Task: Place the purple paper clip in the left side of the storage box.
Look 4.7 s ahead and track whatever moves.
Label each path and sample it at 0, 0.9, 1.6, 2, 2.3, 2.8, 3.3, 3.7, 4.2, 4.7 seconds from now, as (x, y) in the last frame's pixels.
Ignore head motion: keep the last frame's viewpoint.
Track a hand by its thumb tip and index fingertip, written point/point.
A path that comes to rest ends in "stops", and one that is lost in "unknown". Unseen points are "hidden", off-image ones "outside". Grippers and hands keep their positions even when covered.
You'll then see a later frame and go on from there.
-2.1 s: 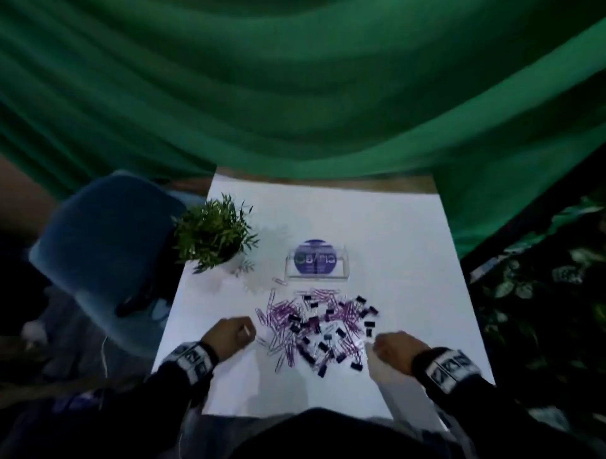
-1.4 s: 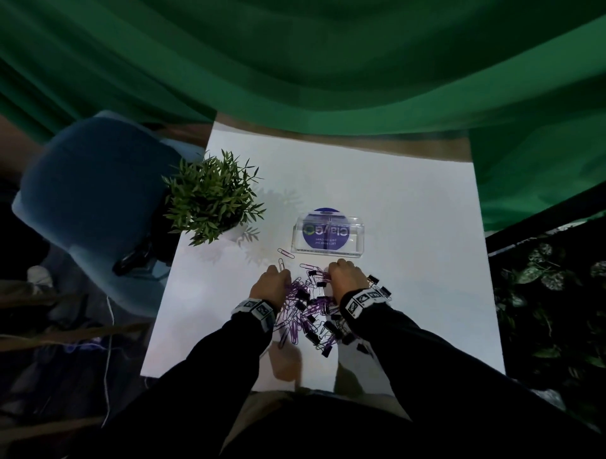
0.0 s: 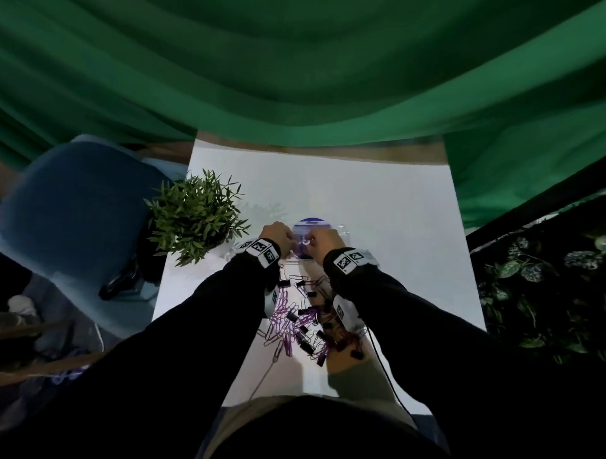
bunch of purple paper clips: hidden (277, 295) (291, 241) (296, 248) hidden hidden hidden hidden hidden hidden
bunch of purple paper clips: hidden (307, 292) (299, 241) (301, 248) hidden hidden hidden hidden hidden hidden
bunch of purple paper clips: hidden hidden hidden hidden (272, 309) (273, 302) (293, 248) (293, 243) (295, 247) hidden
bunch of purple paper clips: hidden hidden hidden hidden hidden (314, 287) (323, 271) (324, 259) hidden hidden
left hand: (297, 243)/(296, 243) (276, 301)/(274, 291) (292, 244)/(287, 241) (269, 307)/(256, 288) (276, 321)/(265, 302) (270, 310)/(268, 304) (291, 250)/(287, 247) (296, 245)/(291, 243) (266, 271)/(273, 270) (271, 311)/(271, 299)
right hand: (308, 244)/(307, 244) (315, 293)/(309, 284) (300, 238)/(300, 238) (303, 295)/(308, 279) (306, 295)/(299, 286) (318, 287)/(314, 287) (321, 275)/(322, 275) (327, 263)/(322, 268) (327, 274)/(326, 274) (334, 281)/(331, 276)

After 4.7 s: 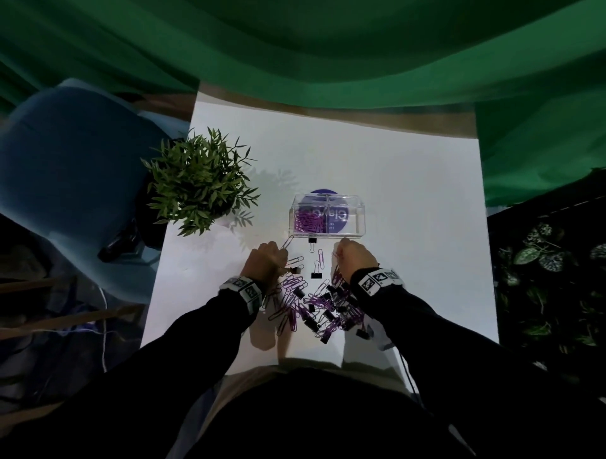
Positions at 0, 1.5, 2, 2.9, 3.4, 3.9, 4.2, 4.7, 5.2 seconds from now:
bunch of purple paper clips: hidden (295, 282) (316, 218) (308, 223) hidden hidden hidden hidden hidden
bunch of purple paper clips: hidden hidden hidden hidden (288, 287) (287, 290) (286, 282) (299, 215) (307, 217)
left hand: (277, 285)/(278, 273) (268, 294)/(268, 283) (278, 267)/(279, 275) (285, 307)/(268, 287) (286, 297)/(285, 287) (284, 294)/(281, 285) (283, 289)/(282, 283) (298, 223)/(298, 218) (290, 222)/(305, 223)
right hand: (344, 259)/(341, 253) (306, 279)/(297, 270) (319, 219)/(321, 219) (301, 293)/(294, 274) (323, 280)/(323, 280) (303, 290)/(308, 264) (311, 296)/(305, 287) (324, 221)/(319, 222) (352, 247)/(355, 251)

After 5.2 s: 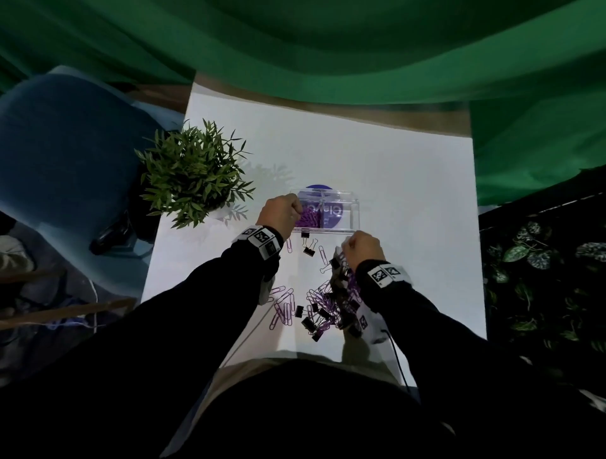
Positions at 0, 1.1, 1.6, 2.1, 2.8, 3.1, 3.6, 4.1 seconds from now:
bunch of purple paper clips: (282, 305) (282, 305) (282, 305) (283, 302) (288, 224) (300, 202) (303, 215) hidden
bunch of purple paper clips: hidden (314, 255) (317, 274) (320, 293) (326, 231) (316, 200) (306, 217) hidden
left hand: (285, 216)/(300, 217) (274, 286)/(276, 279) (292, 316)/(268, 287) (277, 305)/(275, 293) (294, 234)/(290, 229) (301, 208)/(300, 203) (278, 261)/(279, 263) (297, 242)/(301, 246)
right hand: (346, 242)/(348, 247) (322, 258)/(320, 259) (305, 268)/(306, 257) (326, 301)/(325, 280) (330, 232)/(328, 231) (326, 208)/(320, 204) (319, 252)/(324, 248) (321, 254)/(321, 256)

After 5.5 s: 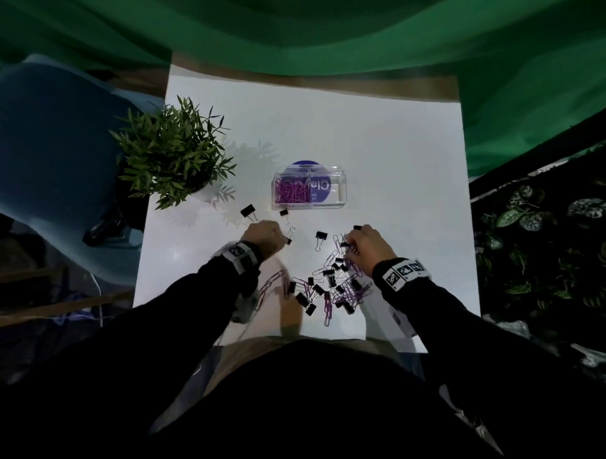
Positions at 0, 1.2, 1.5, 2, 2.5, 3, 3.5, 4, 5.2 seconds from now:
bunch of purple paper clips: (352, 259) (359, 253) (360, 240) (311, 188) (293, 190) hidden hidden hidden hidden
bunch of purple paper clips: (271, 282) (277, 273) (290, 236) (287, 178) (290, 190) hidden hidden hidden hidden
left hand: (284, 241)/(281, 244) (278, 261)/(277, 258) (295, 232)/(293, 228) (285, 177)/(287, 175) (303, 225)/(299, 225) (310, 233)/(303, 224) (296, 194)/(295, 192) (337, 241)/(324, 241) (306, 245)/(304, 241)
right hand: (350, 253)/(350, 243) (368, 250)/(363, 251) (366, 240)/(366, 239) (318, 178)/(309, 181) (365, 229)/(362, 230) (364, 263)/(362, 242) (371, 256)/(365, 251) (389, 243)/(381, 243) (388, 251)/(379, 243)

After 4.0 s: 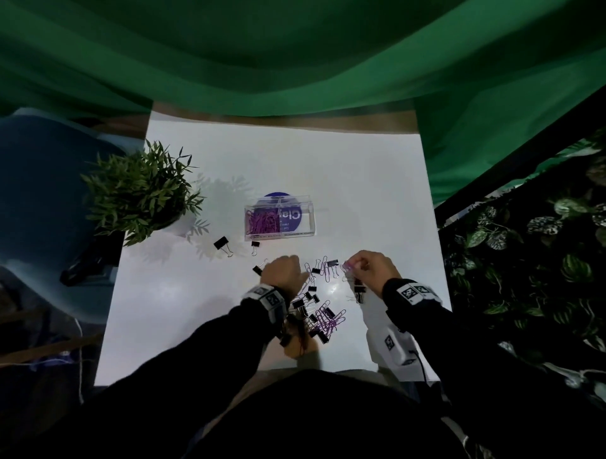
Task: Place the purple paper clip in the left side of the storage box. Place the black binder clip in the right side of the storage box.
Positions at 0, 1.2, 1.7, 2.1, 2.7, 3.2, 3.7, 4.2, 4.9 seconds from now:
left hand: (307, 269)/(295, 269) (278, 274)/(276, 270) (289, 303)/(291, 291) (300, 275)/(301, 272) (307, 282)/(303, 275) (253, 222)/(255, 220) (312, 266)/(316, 265) (310, 305)/(308, 293) (311, 310)/(306, 303)
right hand: (357, 268)/(350, 269) (359, 276)/(351, 268) (338, 269)/(338, 261) (334, 264)/(333, 264) (321, 275)/(321, 271) (280, 228)/(274, 228) (366, 263)/(356, 257) (353, 264)/(355, 267) (341, 319)/(341, 317)

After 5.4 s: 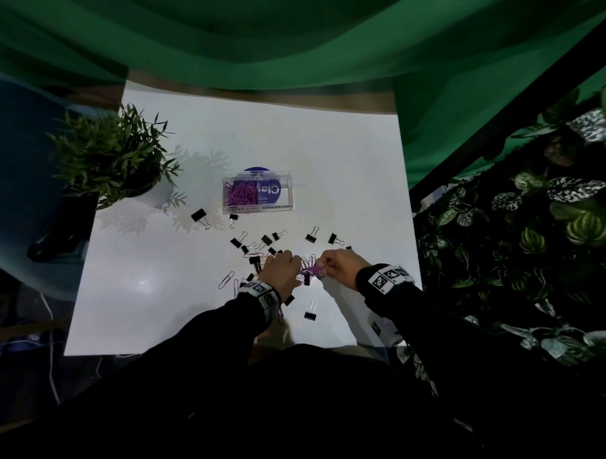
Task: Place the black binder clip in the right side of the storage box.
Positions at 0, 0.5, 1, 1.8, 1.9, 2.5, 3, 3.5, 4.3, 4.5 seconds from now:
bunch of purple paper clips: (312, 270) (298, 231) (246, 188) (242, 193) hidden hidden hidden hidden hidden hidden
left hand: (298, 282)/(294, 266) (270, 264)/(278, 265) (229, 250)/(239, 252) (252, 275)/(261, 263) (259, 269)/(258, 257) (232, 260)/(242, 256) (241, 260)/(243, 255) (221, 221)/(227, 212) (233, 289)/(223, 267) (227, 287)/(221, 273)
right hand: (330, 269)/(322, 271) (311, 236)/(308, 236) (248, 183)/(251, 183) (320, 247)/(319, 251) (317, 249)/(314, 250) (297, 279)/(273, 271) (278, 306)/(277, 308) (256, 225)/(259, 226) (256, 276)/(252, 264) (277, 273)/(270, 264)

